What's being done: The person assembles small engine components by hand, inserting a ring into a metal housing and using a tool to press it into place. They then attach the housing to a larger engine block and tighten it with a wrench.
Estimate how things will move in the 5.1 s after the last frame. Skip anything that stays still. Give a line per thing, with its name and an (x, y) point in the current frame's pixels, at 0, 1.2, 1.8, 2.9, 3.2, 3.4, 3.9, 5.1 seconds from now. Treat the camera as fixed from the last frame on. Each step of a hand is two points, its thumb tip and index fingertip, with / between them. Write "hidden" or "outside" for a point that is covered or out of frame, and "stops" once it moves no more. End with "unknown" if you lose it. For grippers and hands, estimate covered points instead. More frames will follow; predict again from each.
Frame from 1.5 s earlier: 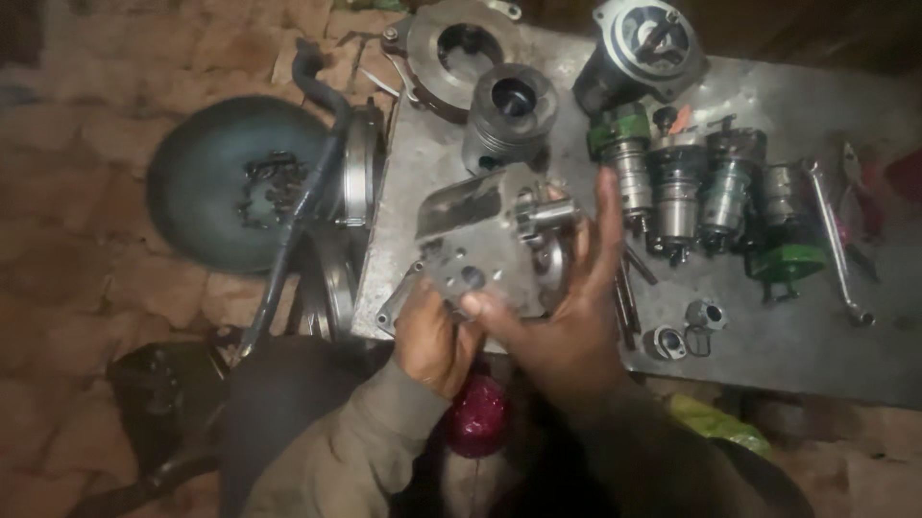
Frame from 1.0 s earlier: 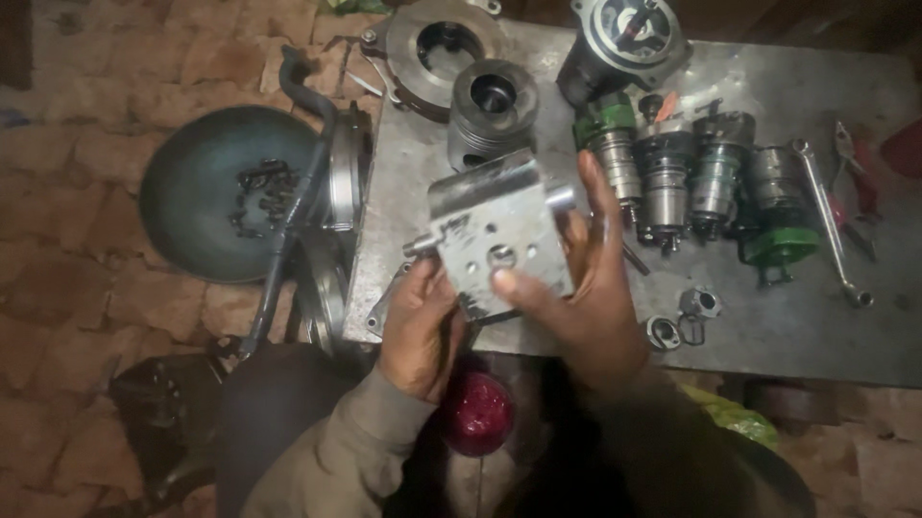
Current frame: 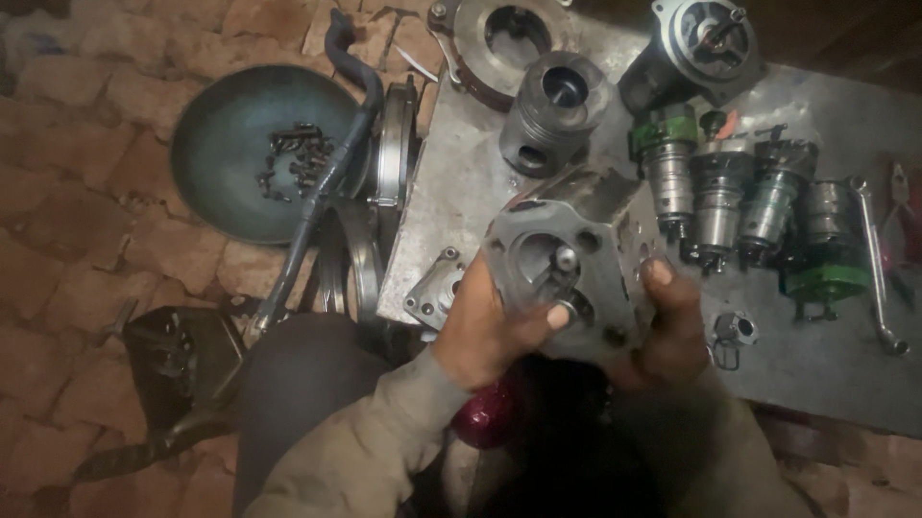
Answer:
blocky metal gear pump housing: (569, 266) (553, 286) (559, 270) (562, 270) (563, 264) (558, 268) (553, 263) (529, 271)
steel shaft with gear: (565, 265) (685, 205) (682, 400) (563, 380) (564, 373) (578, 440) (578, 425) (733, 430)
left hand: (570, 310)/(551, 202) (460, 225)/(535, 212) (519, 238)/(510, 206) (517, 233)/(516, 206) (512, 232)/(518, 203) (517, 232)/(517, 203) (515, 237)/(514, 207) (465, 225)/(504, 214)
right hand: (658, 265)/(590, 233) (680, 206)/(691, 190) (675, 334)/(795, 301) (558, 405)/(611, 358) (560, 417)/(601, 365) (563, 421)/(598, 365) (589, 431)/(594, 384) (610, 385)/(639, 337)

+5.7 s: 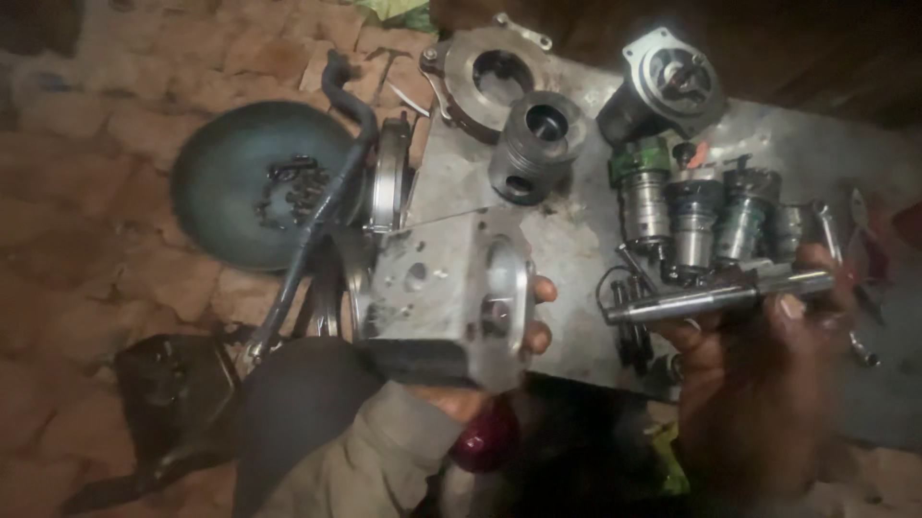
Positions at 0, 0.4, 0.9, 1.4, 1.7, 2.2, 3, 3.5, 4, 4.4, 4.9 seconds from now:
blocky metal gear pump housing: (447, 299) (471, 340) (486, 342) (540, 277) (530, 270) (527, 284) (538, 296) (544, 287) (554, 278) (552, 272) (545, 260)
steel shaft with gear: (738, 292) (729, 310) (710, 289) (847, 267) (691, 383) (585, 333) (591, 310) (607, 301) (606, 310) (652, 284) (619, 302)
left hand: (429, 282)/(501, 255) (451, 272)/(528, 257) (468, 270)/(546, 264) (518, 270)/(551, 262) (516, 270)/(517, 252) (526, 275)/(476, 237) (518, 276)/(493, 239) (518, 267)/(499, 234) (529, 260)/(501, 226) (528, 248)/(503, 219) (515, 237)/(497, 221)
right hand: (723, 312)/(756, 275) (707, 317)/(764, 263) (686, 318)/(735, 247) (808, 302)/(829, 236) (709, 384)/(758, 331) (598, 362)/(637, 343) (590, 328)/(640, 299) (611, 331)/(639, 302) (604, 329)/(650, 297) (622, 295)/(694, 265) (603, 315)/(647, 286)

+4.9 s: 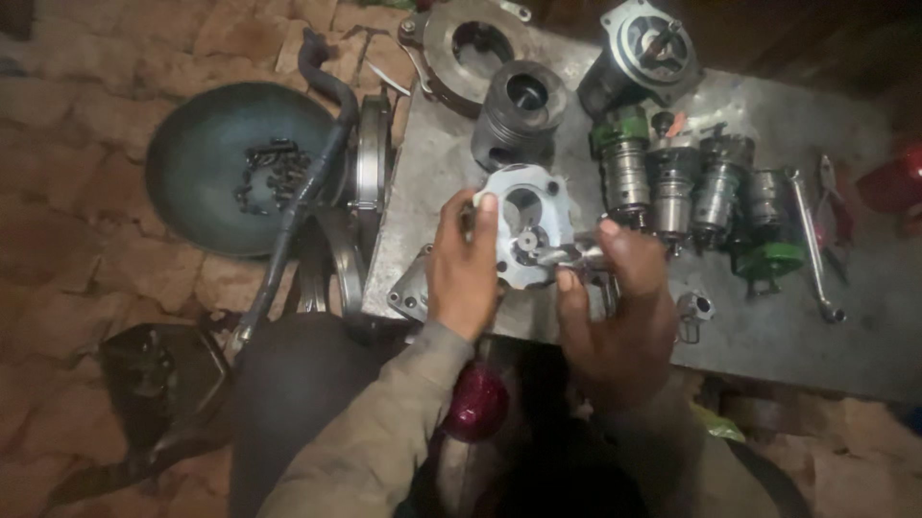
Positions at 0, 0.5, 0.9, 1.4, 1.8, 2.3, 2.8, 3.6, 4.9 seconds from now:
blocky metal gear pump housing: (523, 227) (528, 230) (528, 224) (524, 226) (512, 230) (500, 210) (451, 214) (491, 213) (485, 237)
steel shaft with gear: (588, 255) (583, 252) (651, 248) (687, 263) (578, 246) (723, 216) (714, 227) (783, 220) (540, 300)
left hand: (491, 204)/(475, 192) (503, 210)/(476, 186) (505, 207)/(472, 178) (501, 207)/(472, 182) (488, 205)/(461, 183) (429, 198)/(480, 187) (420, 227)/(508, 212) (448, 220)/(489, 208) (468, 224)/(430, 184)
right hand: (575, 271)/(612, 235) (580, 267)/(632, 231) (605, 272)/(678, 239) (618, 265)/(694, 218) (583, 267)/(632, 228) (726, 222)/(799, 178) (712, 246)/(798, 194) (772, 236)/(883, 209) (534, 328)/(574, 308)

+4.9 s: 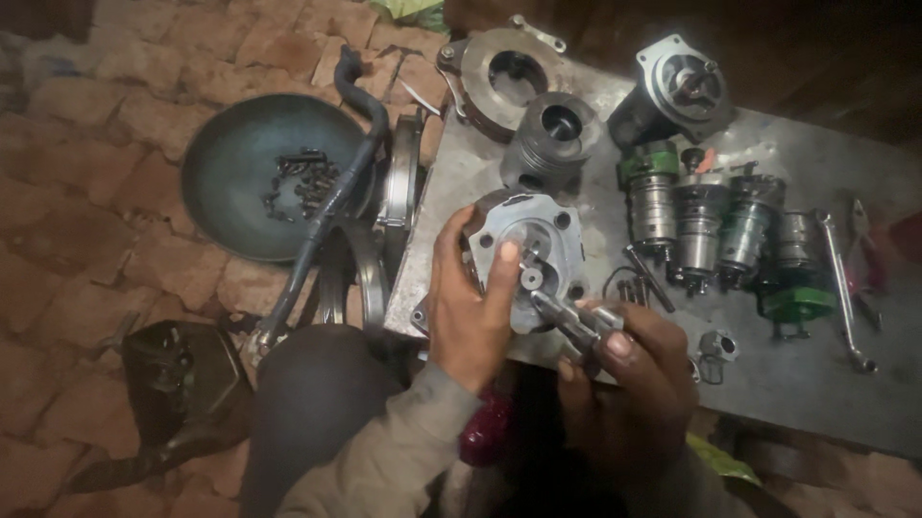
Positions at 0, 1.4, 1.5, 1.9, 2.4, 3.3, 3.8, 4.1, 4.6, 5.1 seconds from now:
blocky metal gear pump housing: (524, 260) (525, 260) (523, 259) (531, 261) (532, 267) (535, 267) (539, 258) (538, 255) (519, 246) (492, 236)
steel shaft with gear: (583, 328) (673, 358) (641, 348) (584, 322) (683, 356) (654, 339) (589, 307) (586, 302) (799, 333) (752, 275)
left hand: (511, 247)/(471, 204) (503, 243)/(484, 214) (505, 241)/(477, 209) (519, 251)/(474, 209) (527, 253)/(480, 208) (529, 248)/(482, 203) (537, 249)/(495, 210) (540, 252)/(493, 210) (473, 227)/(499, 225) (450, 242)/(513, 233)
right hand: (574, 355)/(623, 340) (673, 367)/(707, 354) (649, 375)/(687, 350) (572, 350)/(610, 332) (599, 347)/(644, 318) (598, 345)/(658, 330) (585, 338)/(639, 318) (589, 337)/(639, 318) (780, 350)/(899, 329) (745, 300)/(845, 263)

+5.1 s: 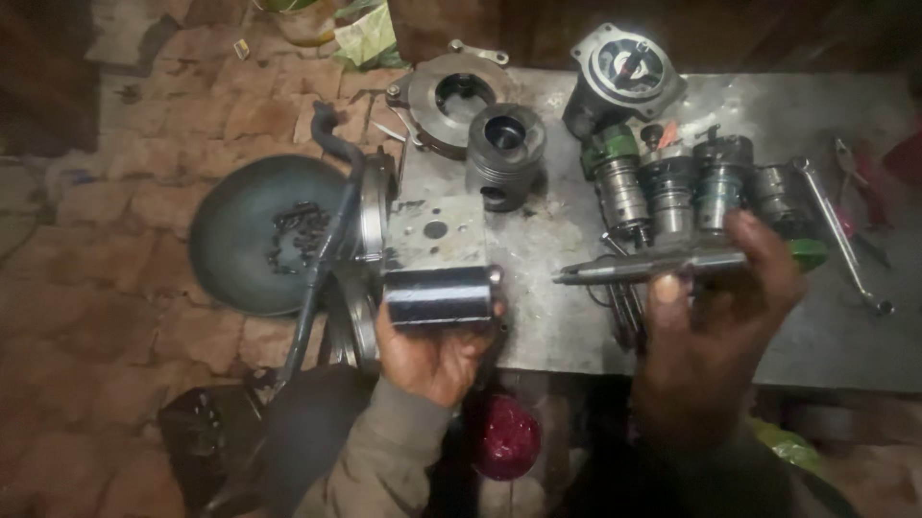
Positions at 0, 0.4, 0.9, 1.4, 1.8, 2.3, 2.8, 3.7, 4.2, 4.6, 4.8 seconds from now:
blocky metal gear pump housing: (438, 263) (430, 262) (328, 260) (275, 275) (325, 300) (393, 316) (419, 329) (442, 344) (431, 345) (409, 324) (407, 326)
steel shaft with gear: (667, 265) (654, 262) (608, 262) (489, 293) (576, 243) (542, 281) (584, 297) (574, 336) (522, 323) (482, 315) (474, 317)
left hand: (397, 277)/(459, 257) (369, 283)/(433, 251) (289, 280)/(310, 248) (217, 313)/(273, 265) (317, 303)/(299, 249) (362, 305)/(356, 263) (399, 322)/(381, 273) (371, 299)/(431, 289) (390, 300)/(460, 286) (388, 303)/(467, 288) (382, 305)/(460, 291)
right hand: (666, 290)/(747, 240) (656, 279)/(723, 223) (608, 268)/(634, 215) (484, 313)/(495, 256) (601, 256)/(603, 228) (572, 272)/(526, 255) (560, 332)/(593, 275) (555, 363)/(551, 326) (519, 358)/(516, 305) (498, 352)/(505, 306) (495, 355)/(499, 312)

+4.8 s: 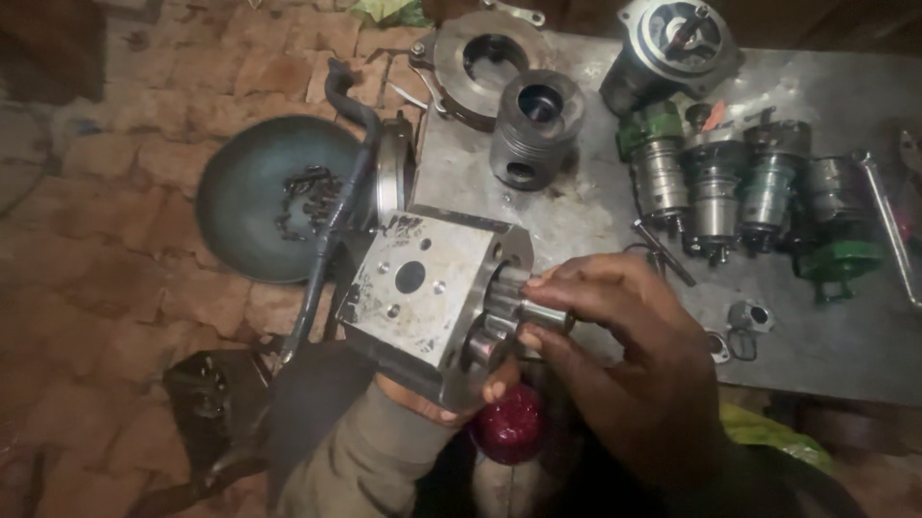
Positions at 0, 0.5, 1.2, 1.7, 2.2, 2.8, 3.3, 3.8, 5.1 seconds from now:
blocky metal gear pump housing: (431, 304) (433, 302) (439, 304) (441, 300) (437, 304) (442, 306) (440, 310) (439, 309) (479, 316)
steel shaft with gear: (506, 299) (512, 304) (520, 305) (520, 300) (518, 306) (523, 305) (523, 310) (519, 311) (549, 303)
left hand: (405, 279)/(490, 269) (403, 273)/(492, 264) (399, 272)/(476, 263) (405, 270)/(500, 264) (428, 271)/(524, 269) (409, 271)/(514, 261) (414, 273)/(511, 265) (424, 280)/(510, 277) (425, 274)/(478, 252)
right hand: (526, 341)/(534, 296) (532, 342)/(539, 310) (538, 342)/(552, 313) (529, 346)/(552, 321) (524, 351)/(551, 327) (526, 347)/(560, 326) (525, 345)/(562, 327) (560, 343)/(563, 302) (582, 279)/(574, 285)

